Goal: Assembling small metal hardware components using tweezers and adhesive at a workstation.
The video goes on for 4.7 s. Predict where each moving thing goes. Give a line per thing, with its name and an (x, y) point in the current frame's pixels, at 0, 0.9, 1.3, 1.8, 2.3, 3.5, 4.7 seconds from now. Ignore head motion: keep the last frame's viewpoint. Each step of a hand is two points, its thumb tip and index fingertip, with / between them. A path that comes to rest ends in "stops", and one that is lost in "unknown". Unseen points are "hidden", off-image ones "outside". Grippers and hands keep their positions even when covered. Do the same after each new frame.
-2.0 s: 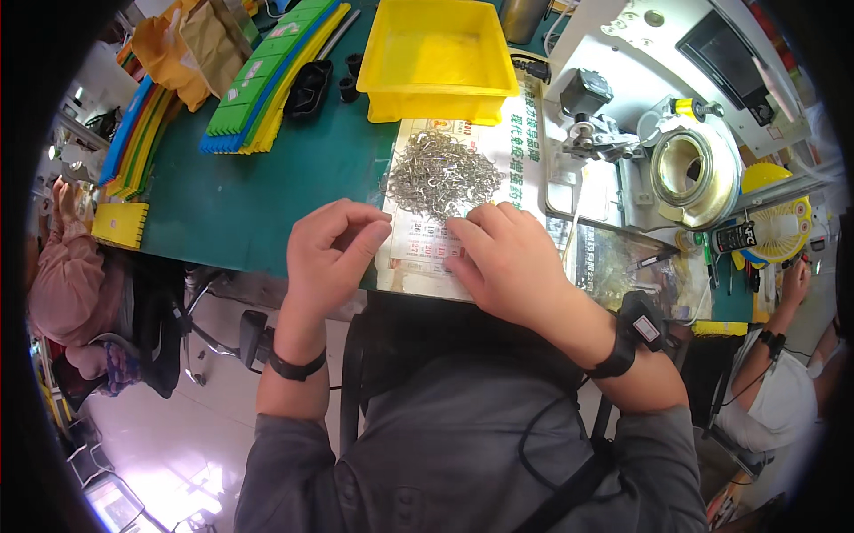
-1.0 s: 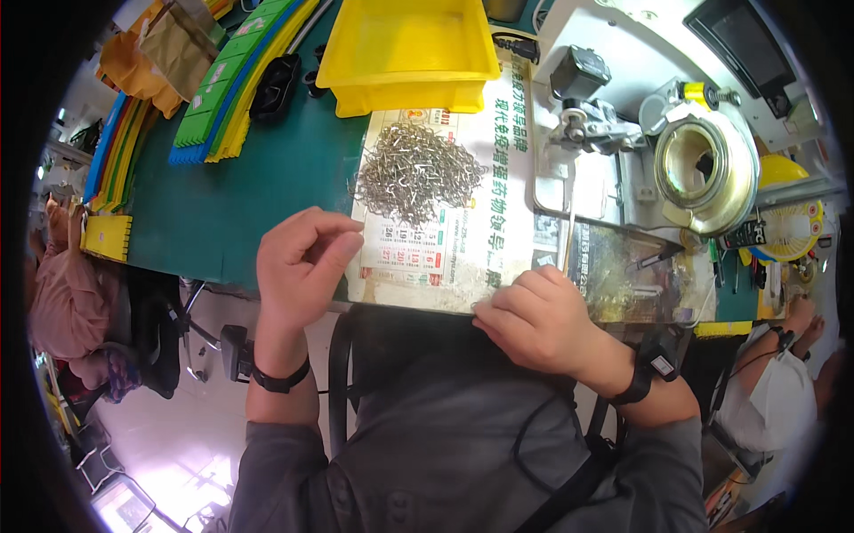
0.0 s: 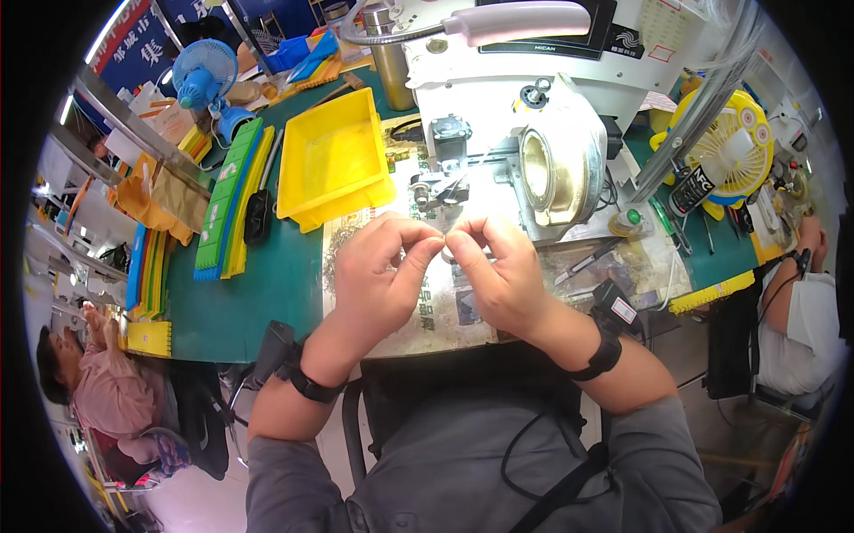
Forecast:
small metal hook: (444, 240) (472, 184) (472, 169) (468, 172) (466, 167) hidden hidden
left hand: (436, 245)/(431, 240) (401, 223)/(398, 222) (404, 222)/(400, 221) (452, 187)/(449, 173) (453, 172)/(448, 169) (417, 223)/(407, 220) (433, 276)/(431, 254)
right hand: (454, 241)/(455, 240) (471, 192)/(467, 174) (470, 178)/(473, 181) (470, 173)/(473, 179) (466, 178)/(467, 180) (466, 186)/(467, 182) (684, 77)/(675, 78)

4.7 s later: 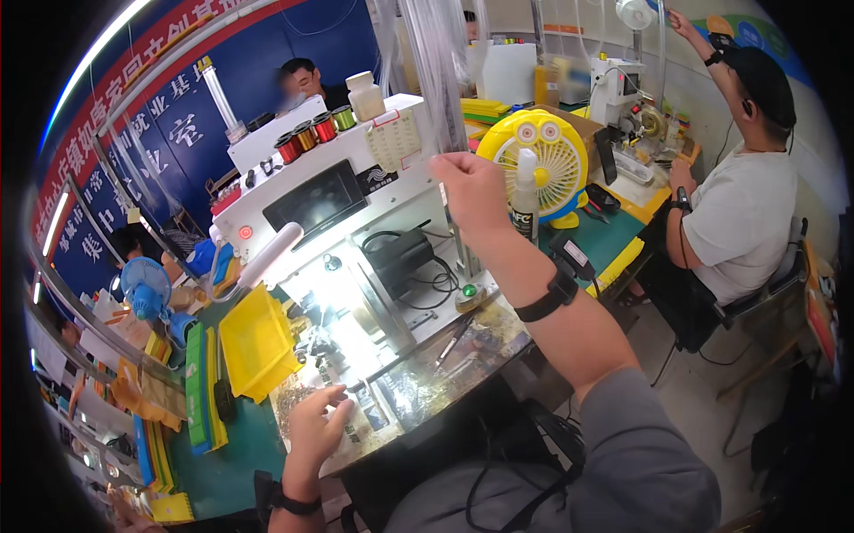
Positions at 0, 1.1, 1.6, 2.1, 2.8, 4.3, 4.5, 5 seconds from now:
thin clear fishing line: (432, 163) (386, 409) (379, 420) (378, 366) (375, 355) (351, 309) (360, 312) (405, 295)
left hand: (345, 405)/(340, 391) (379, 402)/(381, 397) (371, 429)/(372, 427) (329, 409)/(333, 411) (368, 374)/(368, 357) (300, 357)/(305, 367) (307, 357)/(313, 368) (298, 364)/(303, 372)
right hand: (429, 166)/(431, 168) (399, 437)/(385, 417) (385, 420)/(382, 410) (428, 311)/(431, 314) (385, 297)/(387, 300) (408, 255)/(419, 254) (422, 266)/(431, 268) (511, 209)/(517, 211)

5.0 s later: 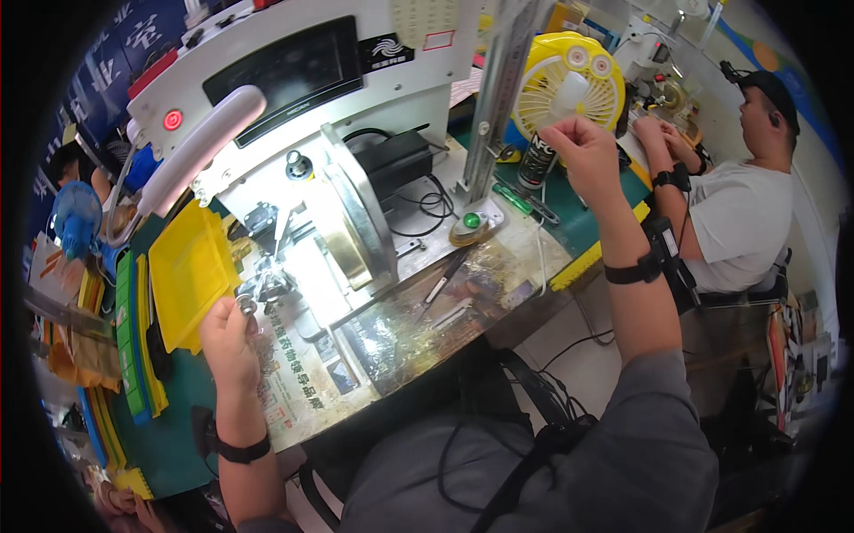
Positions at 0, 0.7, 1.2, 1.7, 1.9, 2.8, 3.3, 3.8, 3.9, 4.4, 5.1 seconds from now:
thin clear fishing line: (394, 216) (262, 294) (268, 293) (274, 291) (282, 282) hidden hidden hidden hidden hidden hidden
left hand: (242, 302)/(249, 313) (238, 304)/(246, 309) (241, 298)/(254, 307) (261, 301)/(265, 304) (282, 297)/(288, 303) (230, 272)/(232, 254) (280, 307)/(290, 296) (380, 454)/(392, 435) (361, 434)/(366, 413) (281, 252)/(295, 240) (285, 302)/(278, 306)
right hand: (541, 133)/(545, 137) (589, 298)/(580, 303) (543, 299)/(542, 287) (292, 303)/(296, 279) (285, 274)/(283, 269) (305, 271)/(308, 277) (297, 282)/(289, 299) (333, 349)/(329, 356) (311, 301)/(313, 316) (288, 240)/(281, 252) (291, 271)/(287, 272)

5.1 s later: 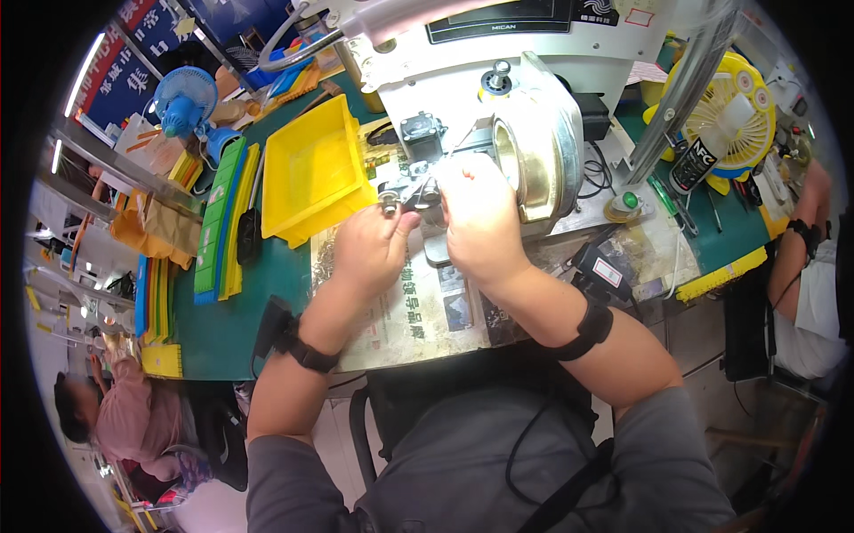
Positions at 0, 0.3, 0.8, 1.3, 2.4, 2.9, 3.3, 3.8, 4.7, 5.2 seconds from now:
thin wooden applicator stick: (475, 301) (475, 301) (475, 301) (475, 301) (467, 284) (467, 278) (533, 270) (559, 260) (477, 278) (466, 278)
left hand: (415, 220)/(405, 223) (414, 219)/(403, 224) (363, 174)/(366, 161) (421, 155)/(421, 151) (433, 265)/(444, 259) (438, 264)/(437, 261) stops
right hand: (440, 187)/(435, 187) (432, 203)/(428, 178) (453, 200)/(461, 220) (446, 167)/(445, 180) (488, 297)/(473, 285) (483, 298)/(468, 288) (527, 264)/(513, 246) (548, 249)/(531, 235) (499, 290)/(491, 255) (579, 244)/(589, 206)

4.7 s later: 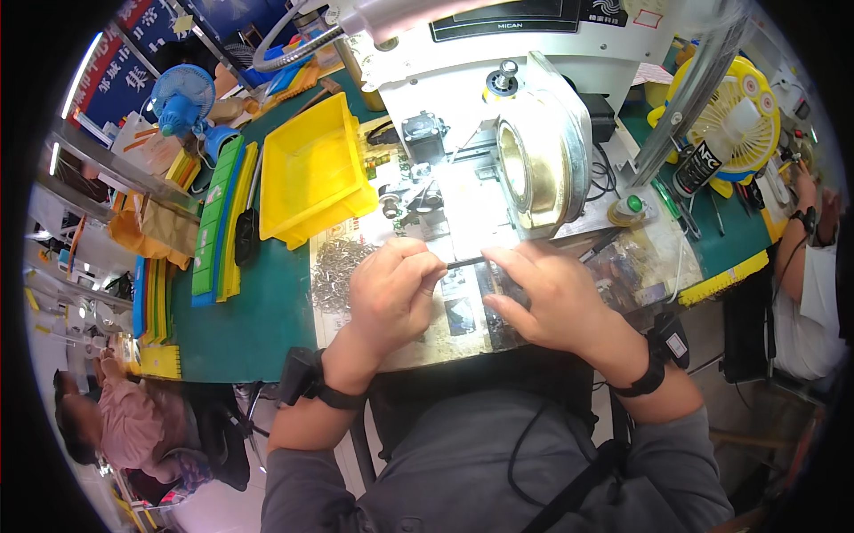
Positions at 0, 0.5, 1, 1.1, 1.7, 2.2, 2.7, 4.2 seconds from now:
right hand: (502, 295)/(495, 259) (584, 248)/(594, 210) (599, 241)/(617, 199) (599, 240)/(617, 199) (594, 243)/(614, 197) stops

